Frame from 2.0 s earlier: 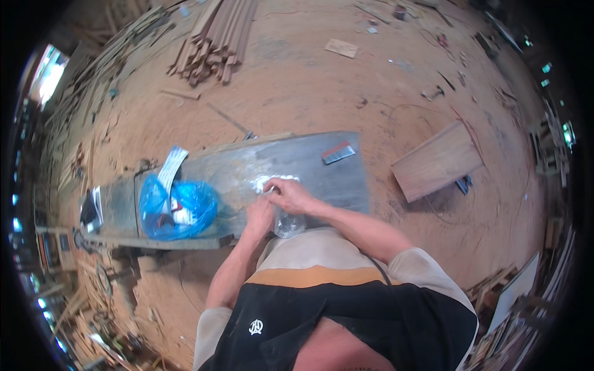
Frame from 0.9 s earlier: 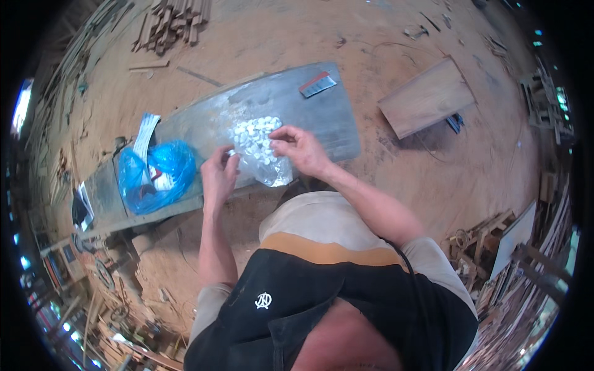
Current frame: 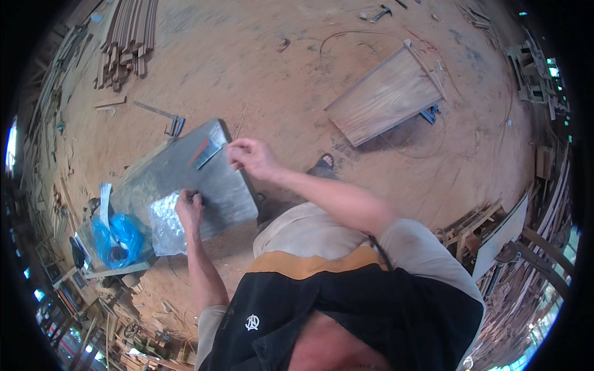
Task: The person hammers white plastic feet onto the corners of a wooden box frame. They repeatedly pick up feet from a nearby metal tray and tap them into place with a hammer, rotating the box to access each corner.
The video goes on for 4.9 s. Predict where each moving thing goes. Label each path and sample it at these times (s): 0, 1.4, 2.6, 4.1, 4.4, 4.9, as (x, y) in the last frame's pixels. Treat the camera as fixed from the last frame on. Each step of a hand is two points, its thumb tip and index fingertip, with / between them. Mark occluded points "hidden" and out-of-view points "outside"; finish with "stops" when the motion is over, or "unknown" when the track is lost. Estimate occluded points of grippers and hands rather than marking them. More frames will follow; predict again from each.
claw hammer with yellow-black handle: (381, 15) (381, 15) outside (394, 2) (401, 7) (405, 25)
white plastic foot: (227, 147) (363, 16) (401, 37) (409, 51) stops
left hand: (198, 196)/(193, 191) (340, 5)/(338, 6) outside outside (375, 2)/(382, 6) (391, 16)/(402, 23)
right hand: (231, 148)/(228, 149) (364, 15)/(362, 18) (397, 36)/(401, 36) (406, 52)/(411, 51) (407, 52)/(411, 52) (405, 53)/(418, 55)

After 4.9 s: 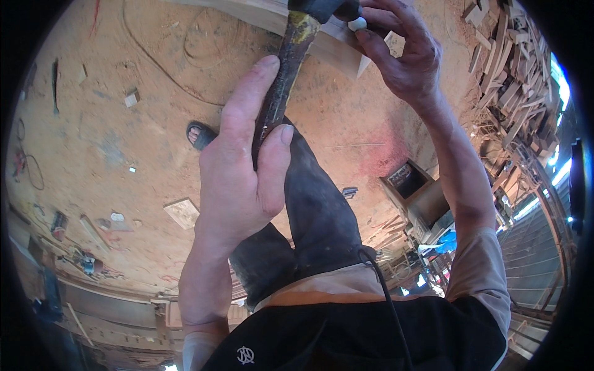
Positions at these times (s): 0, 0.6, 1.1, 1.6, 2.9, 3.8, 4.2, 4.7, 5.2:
claw hammer with yellow-black handle: (286, 70) (292, 63) (282, 67) (269, 87) (306, 65) (325, 65) (286, 63) (329, 74) (313, 78)
white plastic foot: (357, 24) (358, 24) (362, 22) hidden hidden (364, 36) stops
left hand: (273, 133)/(252, 69) (271, 138)/(253, 74) (270, 139)/(245, 78) (269, 137)/(238, 76) (295, 138)/(282, 71) (284, 149)/(261, 94) (288, 145)/(264, 81) (285, 143)/(259, 87) (285, 124)/(273, 68)
right hand: (357, 31)/outside (352, 36)/outside (355, 31)/outside (363, 25)/outside (349, 44)/outside (341, 57)/(364, 8) (340, 57)/(363, 9) (339, 57)/(361, 12) (334, 52)/(359, 12)

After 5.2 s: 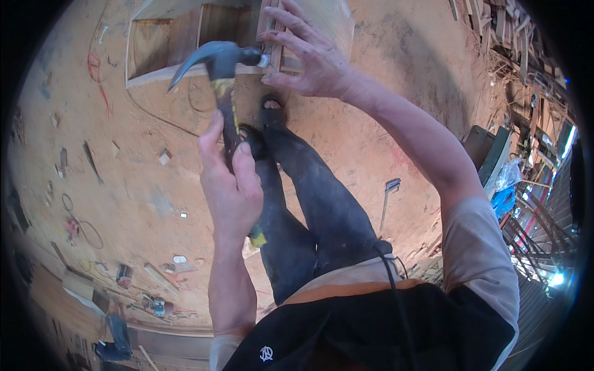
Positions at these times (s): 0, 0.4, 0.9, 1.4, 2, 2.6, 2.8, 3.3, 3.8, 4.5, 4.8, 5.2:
claw hammer with yellow-black handle: (227, 116) (213, 197) (328, 215) (390, 199) (287, 166) (237, 96) (236, 82) (248, 71) (277, 6) outside stops
white plastic foot: hidden hidden (499, 164) (487, 102) outside outside outside outside outside outside stops
left hand: (242, 146)/(217, 117) (227, 205)/(200, 180) (337, 213)/(323, 193) (396, 205)/(385, 187) (324, 187)/(268, 161) (284, 101)/(219, 106) (285, 82)/(218, 93) (296, 76)/(227, 82) (313, 33)/(255, 11) outside outside outside
right hand: (268, 79)/(265, 41) (313, 108)/(330, 72) (497, 169)/(499, 165) (516, 155)/(516, 148) outside outside outside outside outside outside outside outside

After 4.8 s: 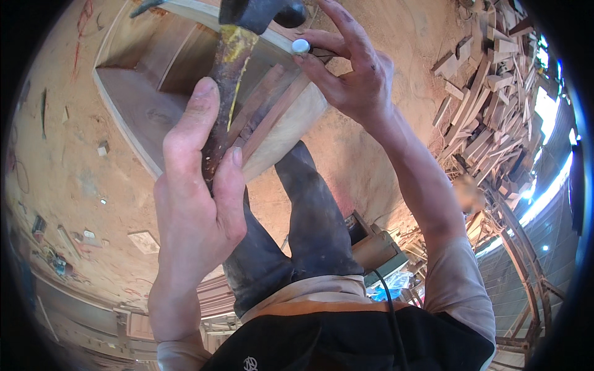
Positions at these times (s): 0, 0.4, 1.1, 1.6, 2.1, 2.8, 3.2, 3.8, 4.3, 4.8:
claw hammer with yellow-black handle: (228, 88) (234, 83) (241, 88) (240, 92) (195, 87) (173, 101) (188, 100) (183, 108) (185, 150) (202, 131)
left hand: (231, 154)/(214, 90) (232, 150)/(217, 86) (227, 147)/(217, 83) (223, 146)/(215, 85) (228, 150)/(212, 95) (179, 110)/(169, 77) (198, 112)/(190, 80) (192, 122)/(182, 87) (200, 173)/(179, 132) (136, 176)/(202, 120)
right hand: (299, 59)/outside (298, 62)/(324, 1) (288, 91)/(317, 41) (287, 90)/(312, 41) (287, 91)/(311, 40) (286, 94)/(305, 41) (290, 92)/(309, 40) (294, 76)/(309, 34) (303, 55)/(309, 41) (279, 160)/(313, 90)

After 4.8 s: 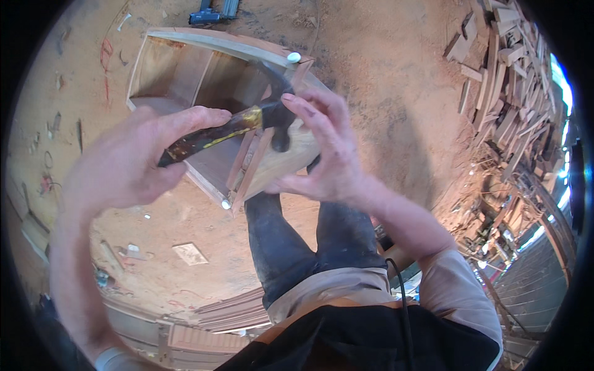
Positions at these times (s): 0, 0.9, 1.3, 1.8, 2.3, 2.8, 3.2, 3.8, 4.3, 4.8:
claw hammer with yellow-black handle: (218, 132) (262, 56) (222, 59) (218, 57) (250, 73) (208, 92) (253, 52) (156, 101) (337, 265) (361, 247)
left hand: (174, 166)/(217, 124) (248, 32)/(259, 47) (196, 42)/(219, 40) (197, 44)/(206, 46) (181, 24)/(221, 11) (229, 25)/(236, 41) outside/(264, 4) (96, 69)/(136, 70) (348, 273)/(358, 250) (360, 257)/(360, 245)
right hand: (281, 149)/(294, 91) (247, 124)/(286, 60) (244, 139)/(286, 60) (245, 139)/(290, 62) (273, 108)/(288, 73) (270, 143)/(259, 135) (290, 81)/(286, 61) (308, 79)/(305, 55) (328, 207)/(321, 193) (414, 264)/(424, 258)

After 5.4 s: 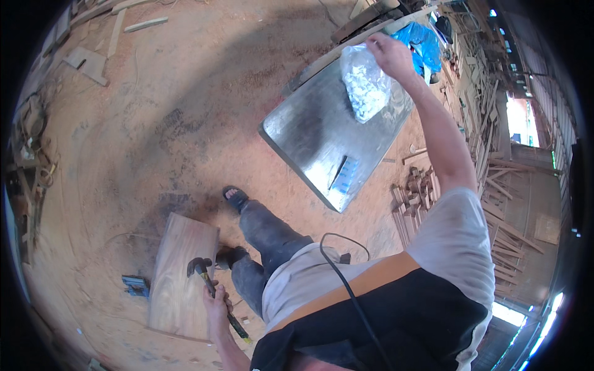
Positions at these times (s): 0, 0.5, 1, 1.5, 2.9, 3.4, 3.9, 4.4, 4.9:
claw hammer with yellow-black handle: (213, 292) (223, 309) (221, 306) (218, 299) (237, 292) (248, 293) (237, 293) (234, 299) (271, 321)
clear bag of white feet: (365, 83) (360, 85) (358, 104) (355, 112) (374, 105) (374, 116) (373, 127) stops
handful of white plastic feet: hidden hidden hidden hidden hidden hidden (375, 92) (330, 120) (327, 128)
left hand: (221, 286)/(216, 283) (228, 301)/(224, 299) (230, 301)/(225, 299) (230, 298)/(225, 296) (243, 287)/(233, 283) (250, 286)/(243, 284) (243, 287)/(231, 282) (241, 293)/(231, 289) (255, 302)/(248, 298)
right hand: (365, 52)/(366, 48) (366, 46)/(364, 44) (365, 87)/(362, 86) (360, 101)/(356, 94) (369, 85)/(362, 78) (370, 87)/(365, 83) (373, 91)/(373, 86) (327, 118)/(323, 110) (324, 76)/(317, 70)

